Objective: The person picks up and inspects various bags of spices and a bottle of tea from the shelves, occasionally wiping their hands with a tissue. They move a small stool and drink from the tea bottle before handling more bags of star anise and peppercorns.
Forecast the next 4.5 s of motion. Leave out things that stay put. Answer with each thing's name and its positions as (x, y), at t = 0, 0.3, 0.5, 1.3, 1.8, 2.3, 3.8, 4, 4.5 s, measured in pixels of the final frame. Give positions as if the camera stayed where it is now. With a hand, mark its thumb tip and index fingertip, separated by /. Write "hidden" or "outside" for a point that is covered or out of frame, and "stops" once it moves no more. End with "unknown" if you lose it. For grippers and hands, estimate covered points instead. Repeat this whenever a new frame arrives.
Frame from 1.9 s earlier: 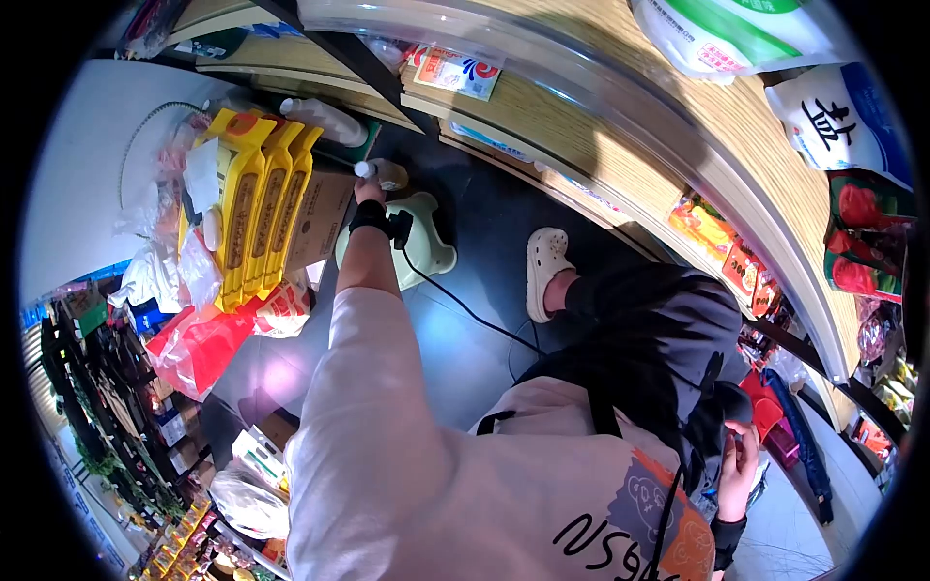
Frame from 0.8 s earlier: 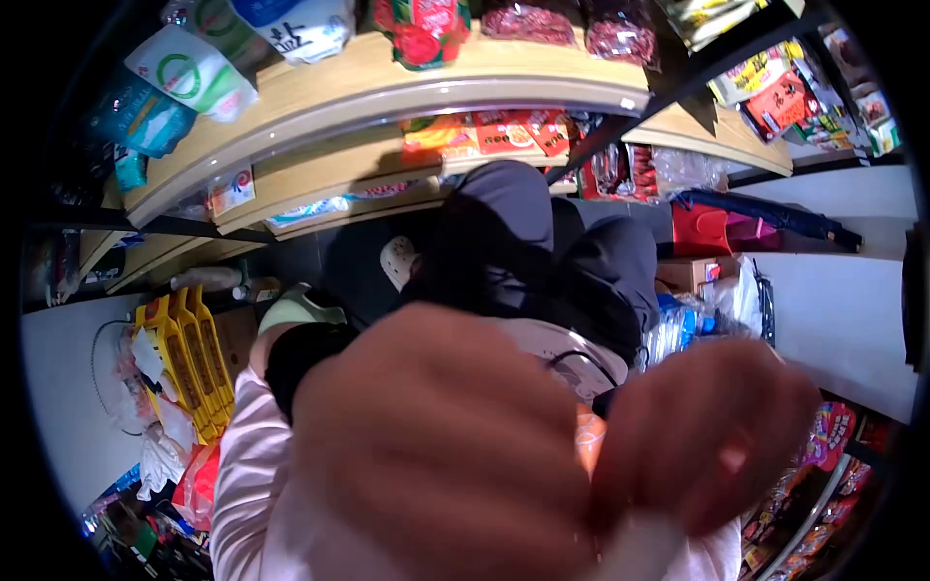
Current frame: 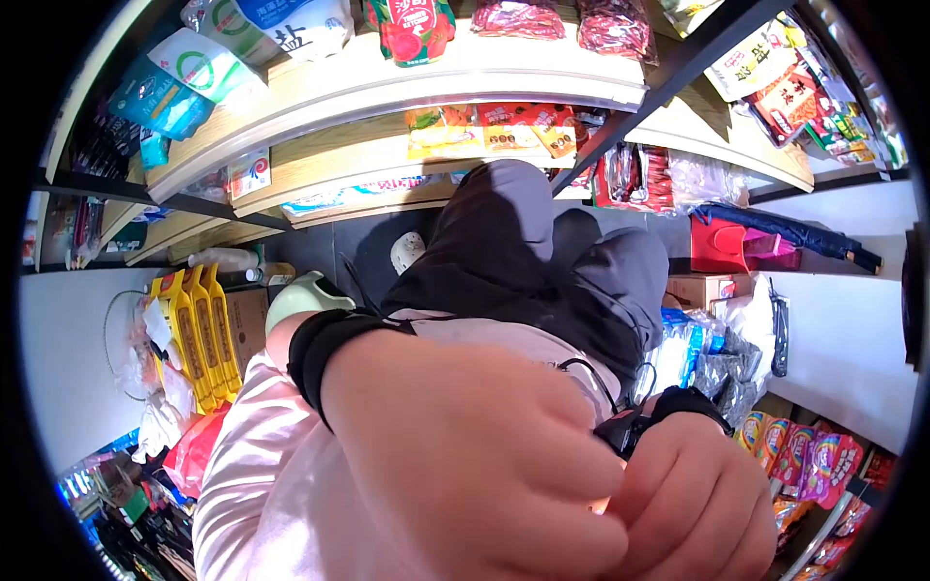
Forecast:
left hand: (583, 551)/(570, 546) (564, 540)/(564, 529) (562, 538)/(570, 524) (356, 89)/(345, 73) (600, 209)/(626, 179) (783, 380)/(794, 375) (762, 118)/(750, 92) (764, 109)/(752, 96) (765, 186)/(759, 173)
right hand: (715, 569)/(707, 566) (584, 426)/(594, 470) (717, 530)/(709, 538) (727, 314)/(739, 300) (767, 359)/(781, 335) (751, 454)/(766, 441) (718, 211)/(715, 204) (735, 207)/(730, 198) (766, 213)/(760, 198)

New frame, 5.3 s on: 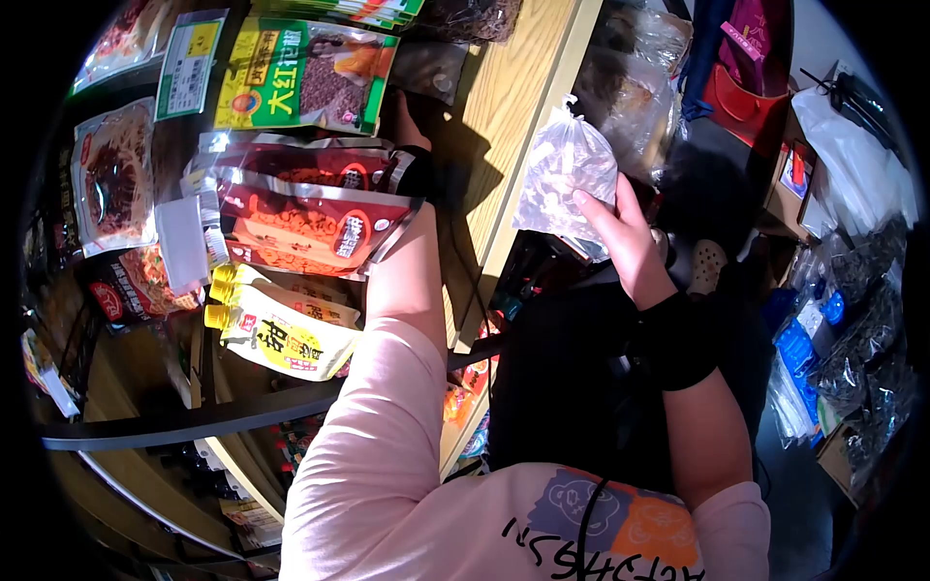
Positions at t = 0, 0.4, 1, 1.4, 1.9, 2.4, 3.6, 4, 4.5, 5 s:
white drawstring spice pouch: (564, 177) (564, 180) (568, 184) (612, 162) (622, 230) (798, 467) hidden hidden hidden hidden
zip bag of cinnamon sticks: hidden hidden (459, 176) (493, 268) (549, 425) outside outside (624, 578) outside outside
left hand: (419, 143)/(399, 96) (403, 100)/(395, 102) (407, 193)/(425, 183) (465, 292)/(477, 270) (519, 475)/(513, 444) outside outside/(563, 572) outside/(606, 559) outside outside
right hand: (579, 194)/(584, 165) (573, 199)/(580, 168) (593, 193)/(589, 169) (614, 216)/(637, 163) (670, 252)/(642, 227) (803, 487)/(812, 454) unknown

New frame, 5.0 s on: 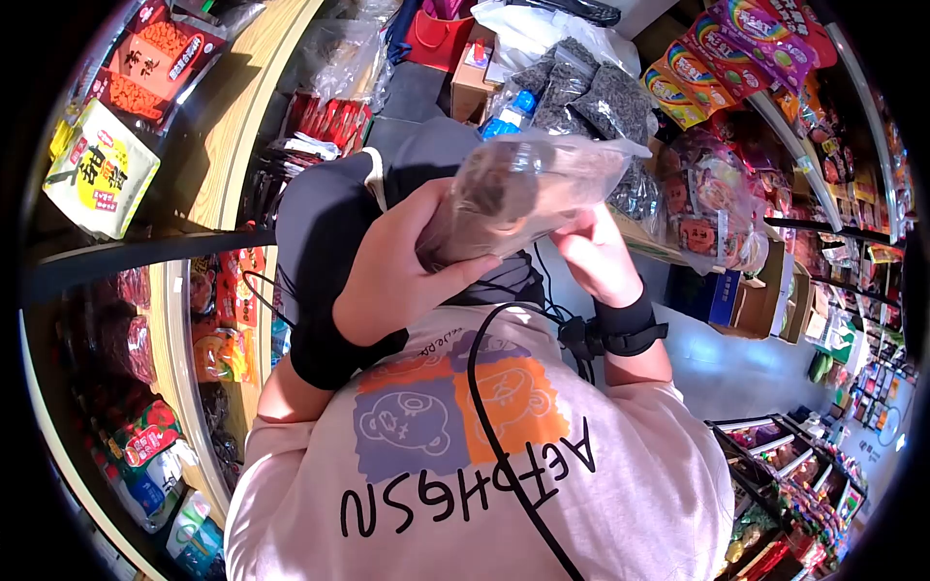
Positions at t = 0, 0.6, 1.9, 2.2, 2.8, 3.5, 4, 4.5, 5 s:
zip bag of cinnamon sticks: (526, 196) (524, 217) (565, 181) (654, 200) (654, 216) stops
left hand: (491, 264)/(475, 189) (497, 249)/(482, 190) (504, 206)/(496, 117) (427, 202)/(433, 155) (360, 146)/(369, 130) (357, 108)/(369, 121) (348, 114)/(362, 128) (361, 96)/(378, 105) (393, 119)/(407, 124)
right hand: (552, 236)/(546, 165) (530, 250)/(534, 189) (589, 209)/(576, 183) (670, 202)/(664, 201) (674, 142)/(679, 151) (646, 118)/(650, 119) (599, 95)/(602, 93) (671, 139)/(676, 132) (683, 174)/(690, 171)

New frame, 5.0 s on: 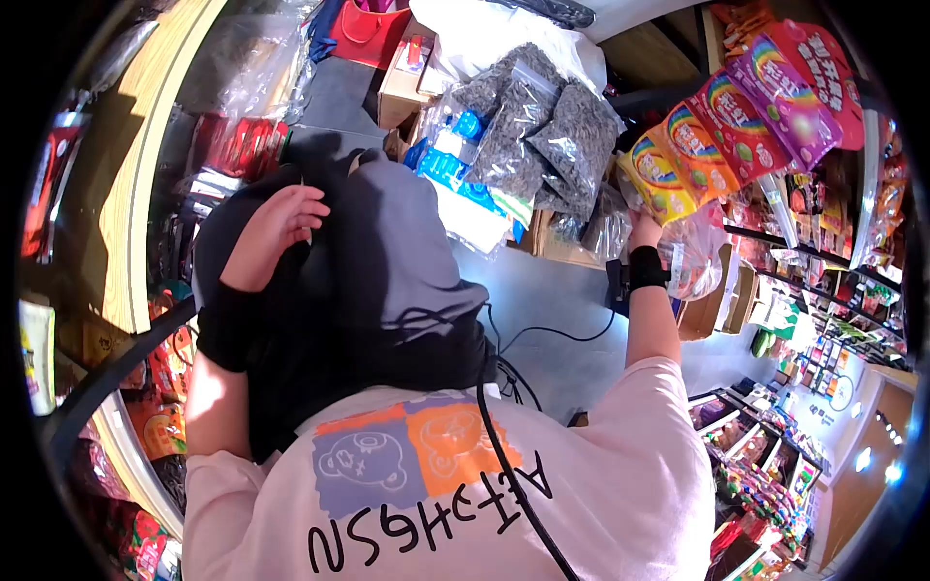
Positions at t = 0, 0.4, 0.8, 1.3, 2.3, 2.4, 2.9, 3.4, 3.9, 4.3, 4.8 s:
white drawstring spice pouch: hidden (644, 221) (645, 224) (618, 214) (624, 223) stops
white drawstring spice pouch: hidden hidden hidden hidden (126, 52) (126, 52) (250, 109) (390, 229) (485, 308) (511, 307) (493, 308)
left hand: (299, 195)/(318, 196) (299, 215)/(317, 213) (297, 213)/(314, 212) (292, 216)/(308, 210) (110, 86)/(101, 82) (113, 87)/(109, 82) (164, 130)/(178, 120) (373, 321)/(355, 221) (483, 379)/(470, 268) (490, 397)/(487, 292) (467, 389)/(462, 295)
right hand: (641, 204)/(648, 199) (655, 245)/(658, 248) (663, 241)/(667, 244) (610, 228)/(629, 217) (222, 115)/(216, 101) (220, 108)/(213, 94) (275, 50)/(265, 58) (427, 308)/(455, 211) (524, 389)/(542, 305) (561, 372)/(568, 323) (572, 387)/(594, 378)

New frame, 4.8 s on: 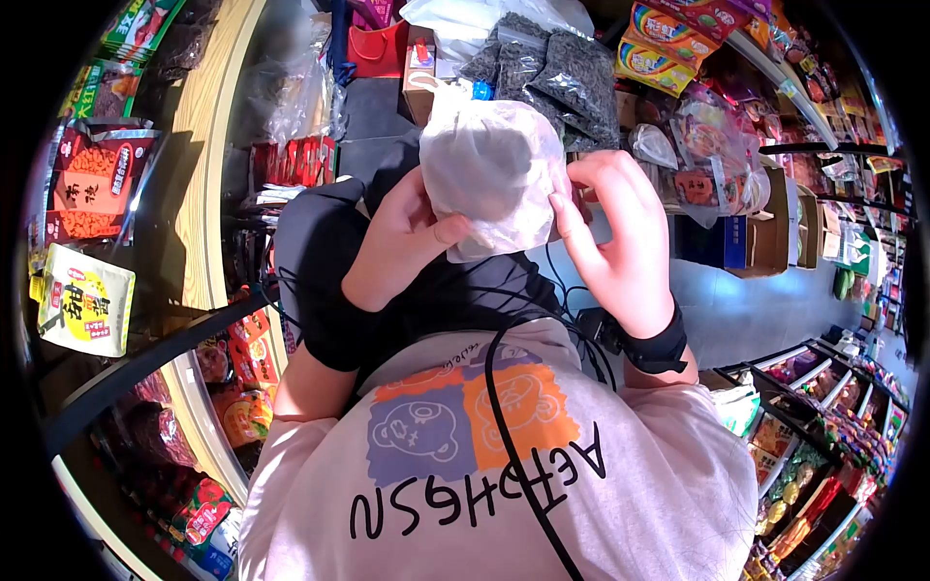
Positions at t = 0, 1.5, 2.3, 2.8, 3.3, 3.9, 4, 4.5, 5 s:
white drawstring spice pouch: (490, 174) (503, 188) (581, 440) (620, 122) (619, 89) (623, 97) (620, 96) (625, 85) hidden
left hand: (464, 221)/(459, 165) (453, 210)/(469, 181) (415, 438)/(464, 389) (489, 235)/(483, 158) (439, 220)/(439, 161) (245, 139)/(237, 104) (228, 126)/(220, 101) (205, 123)/(198, 113) (188, 66)/(173, 80)
right hand: (558, 201)/(573, 184) (561, 179)/(552, 147) (602, 464)/(565, 360) (628, 136)/(654, 123) (626, 99)/(636, 89) (630, 117)/(637, 98) (628, 122)/(630, 105) (612, 109)/(615, 107) (263, 27)/(262, 20)

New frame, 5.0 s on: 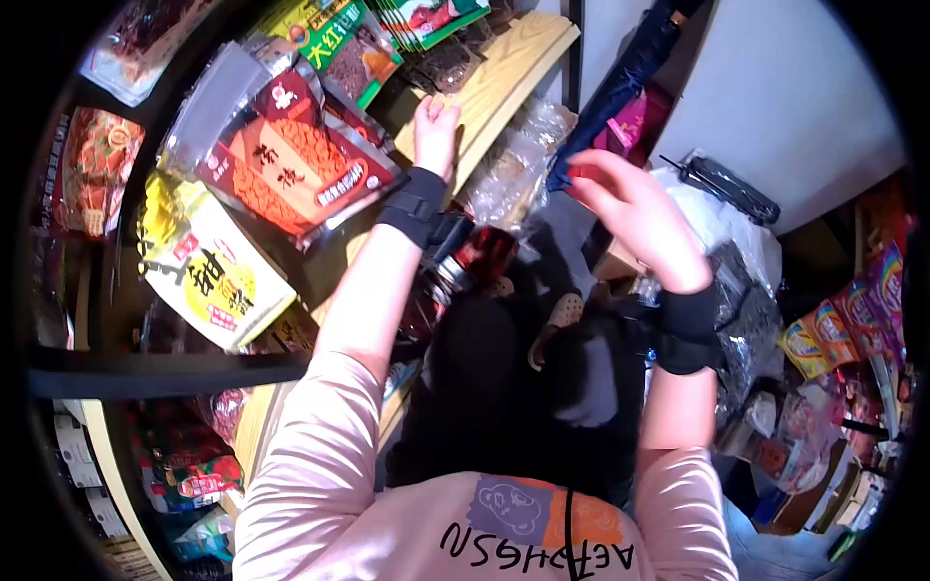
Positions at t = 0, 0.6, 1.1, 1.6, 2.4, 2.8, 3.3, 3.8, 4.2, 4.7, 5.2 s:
zip bag of star anise: (443, 67) (459, 64) (455, 85) (550, 199) (586, 283) (594, 242) (715, 343) (764, 328) (772, 328) (768, 312) (768, 312)
zip bag of star anise: hidden hidden hidden (519, 104) (565, 145) (572, 161) (727, 260) (740, 295) stops
left hand: (455, 103)/(426, 97) (447, 48)/(413, 47) (427, 75)/(437, 81) (539, 223)/(488, 167) (569, 237)/(516, 150) (554, 203)/(533, 167) (708, 294)/(713, 287) (727, 311)/(740, 282) (688, 279)/(699, 245) (397, 82)/(372, 75) (389, 62)/(380, 60)
right hand: (592, 186)/(588, 167) (530, 140)/(520, 132) (558, 134)/(552, 129) (612, 218)/(588, 133) (655, 262)/(632, 147) (603, 240)/(626, 140) (742, 354)/(747, 326) (783, 335)/(792, 326) (783, 336)/(791, 324) (546, 125)/(550, 103) (517, 130)/(517, 115)

